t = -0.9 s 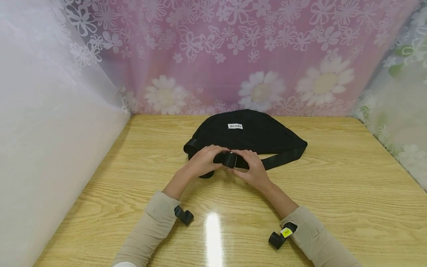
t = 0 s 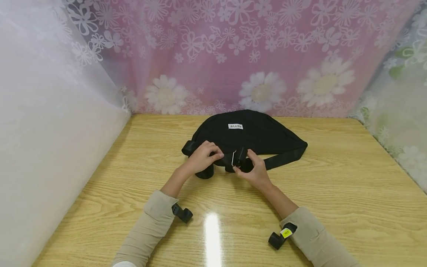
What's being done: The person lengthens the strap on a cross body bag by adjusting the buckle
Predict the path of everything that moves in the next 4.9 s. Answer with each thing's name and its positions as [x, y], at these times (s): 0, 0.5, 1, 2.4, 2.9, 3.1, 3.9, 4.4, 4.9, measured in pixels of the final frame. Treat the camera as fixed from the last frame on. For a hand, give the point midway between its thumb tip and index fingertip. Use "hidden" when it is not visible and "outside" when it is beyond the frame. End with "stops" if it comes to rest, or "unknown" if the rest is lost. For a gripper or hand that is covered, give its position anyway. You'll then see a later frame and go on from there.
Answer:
left hand: [227, 156] [225, 156] [220, 155] [220, 157] [214, 155] [213, 155] [232, 158] [231, 157] [234, 161]

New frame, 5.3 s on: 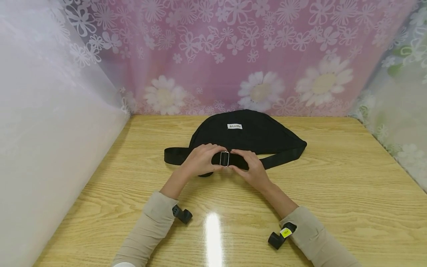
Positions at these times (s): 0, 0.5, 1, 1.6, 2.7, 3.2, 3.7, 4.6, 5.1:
right hand: [236, 159] [239, 156] [242, 156] [242, 156] [240, 157] [241, 156] [241, 156] [244, 153] [242, 157]

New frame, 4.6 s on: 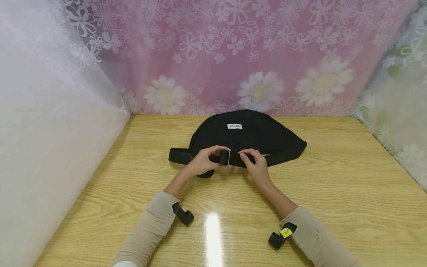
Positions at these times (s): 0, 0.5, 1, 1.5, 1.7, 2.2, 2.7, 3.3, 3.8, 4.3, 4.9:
left hand: [232, 159] [237, 162] [235, 161] [233, 159] [232, 160] [231, 161] [228, 160] [222, 155] [221, 155] [219, 155] [214, 153]
right hand: [244, 153] [242, 157] [243, 155] [239, 159] [236, 160] stops

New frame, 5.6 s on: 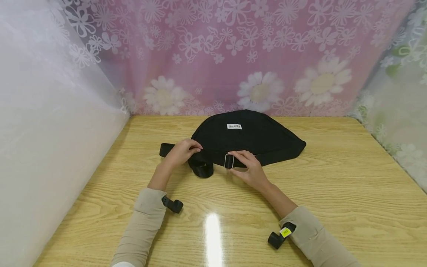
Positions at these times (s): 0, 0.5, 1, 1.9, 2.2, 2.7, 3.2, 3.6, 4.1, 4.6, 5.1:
left hand: [206, 150] [205, 150] [232, 158] [230, 158] [232, 158] stops
right hand: [233, 162] [233, 162] [235, 159] [236, 158] [236, 159] [243, 154] [240, 157] [243, 153] [240, 156] [243, 153] [241, 156]

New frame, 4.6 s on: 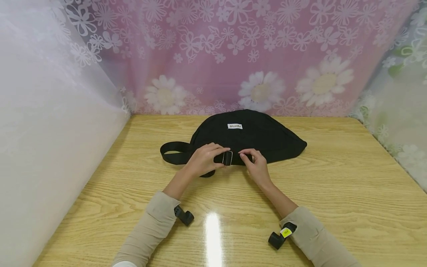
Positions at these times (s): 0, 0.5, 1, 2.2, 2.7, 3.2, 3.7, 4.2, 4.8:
left hand: [232, 158] [234, 160] [233, 159] [231, 158] [231, 159] [231, 159] [227, 157] [225, 155] [222, 154]
right hand: [244, 153] [242, 156] [244, 153] [236, 159] stops

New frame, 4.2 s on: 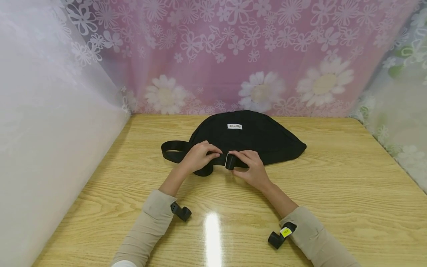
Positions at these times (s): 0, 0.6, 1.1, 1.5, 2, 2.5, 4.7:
left hand: [225, 155] [222, 154] [219, 154] [219, 153] [209, 149] [226, 155] unknown
right hand: [235, 160] [235, 161] [235, 162] [235, 162] [235, 161] [235, 160] [309, 201]

